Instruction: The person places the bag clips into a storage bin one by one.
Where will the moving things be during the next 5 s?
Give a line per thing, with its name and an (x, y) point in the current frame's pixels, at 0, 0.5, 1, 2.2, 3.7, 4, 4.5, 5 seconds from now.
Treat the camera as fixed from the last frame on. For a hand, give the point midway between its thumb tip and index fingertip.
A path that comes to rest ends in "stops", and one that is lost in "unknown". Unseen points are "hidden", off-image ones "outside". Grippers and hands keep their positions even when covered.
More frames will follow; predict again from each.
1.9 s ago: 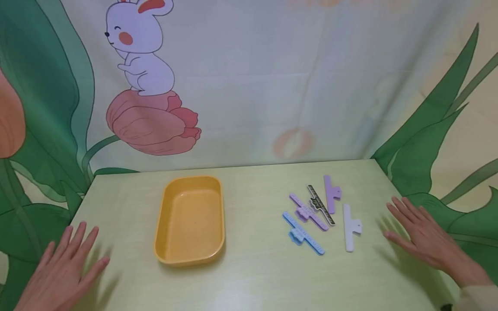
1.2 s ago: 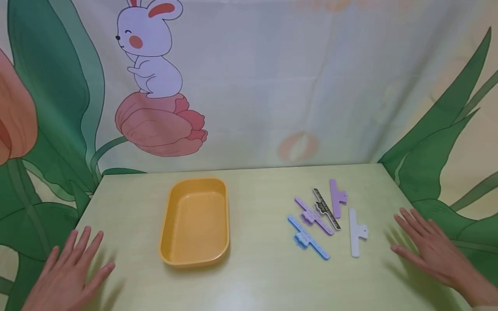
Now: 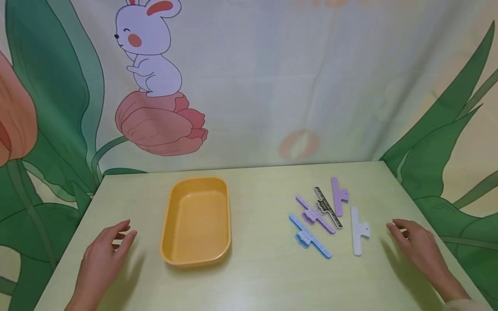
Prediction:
white bag clip: (358, 231) (358, 231) (358, 231) (358, 231) (363, 229) (365, 223) (365, 209) (372, 199)
left hand: (141, 218) (156, 214) (161, 214) (168, 215) stops
right hand: (369, 215) (364, 219) (359, 220) (346, 218) (351, 219) (352, 213) (353, 201) (360, 192)

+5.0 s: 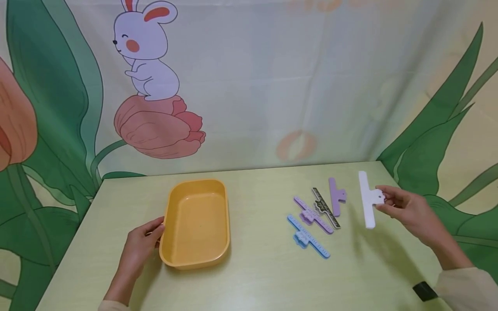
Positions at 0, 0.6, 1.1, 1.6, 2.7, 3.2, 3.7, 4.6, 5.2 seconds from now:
white bag clip: (368, 199) (375, 184) (367, 181) (353, 179) (317, 181) (302, 183) (287, 183) (251, 189) (228, 195)
right hand: (357, 192) (364, 180) (356, 177) (342, 176) (309, 177) (295, 178) (282, 178) (250, 184) (229, 189)

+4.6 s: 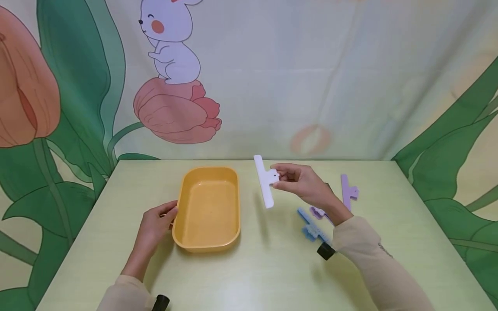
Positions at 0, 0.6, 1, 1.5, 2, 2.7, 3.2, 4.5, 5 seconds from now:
white bag clip: (265, 180) (241, 185) (228, 187) (212, 191) (204, 191) (198, 198) (197, 204) (196, 211) (196, 212)
right hand: (264, 175) (243, 179) (230, 183) (217, 186) (210, 186) (204, 192) (202, 199) stops

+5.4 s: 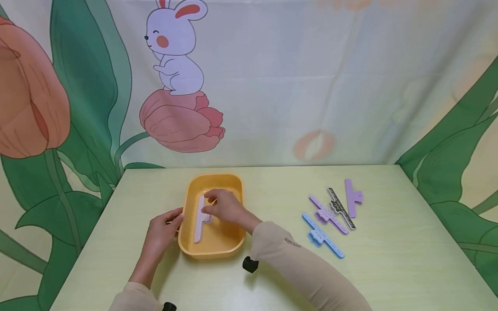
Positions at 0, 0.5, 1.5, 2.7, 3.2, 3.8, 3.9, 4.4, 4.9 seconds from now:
right hand: (203, 198) (200, 189) (190, 152) (205, 148) (222, 148) (242, 146) (245, 146) (267, 146) (286, 147)

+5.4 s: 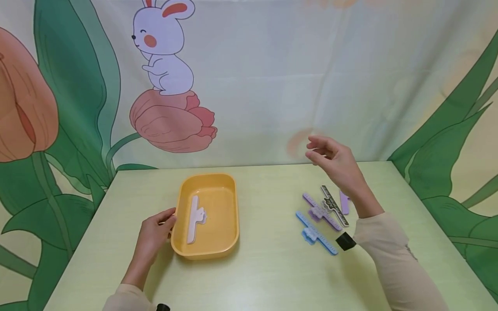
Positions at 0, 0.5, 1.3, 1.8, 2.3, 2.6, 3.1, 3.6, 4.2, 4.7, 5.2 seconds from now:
right hand: (295, 146) (317, 149) (354, 153) (376, 155) (384, 155) (383, 153) (374, 156) (360, 169) (351, 179) (344, 183) (339, 188)

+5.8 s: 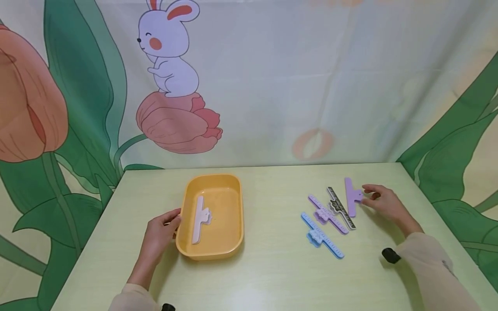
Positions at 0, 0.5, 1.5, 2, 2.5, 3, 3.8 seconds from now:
plain purple bag clip: (352, 197) (352, 197) (353, 200) (356, 198) (362, 195) (367, 186) (380, 166)
right hand: (343, 190) (340, 190) (340, 194) (343, 193) (348, 190) (353, 182) (365, 164)

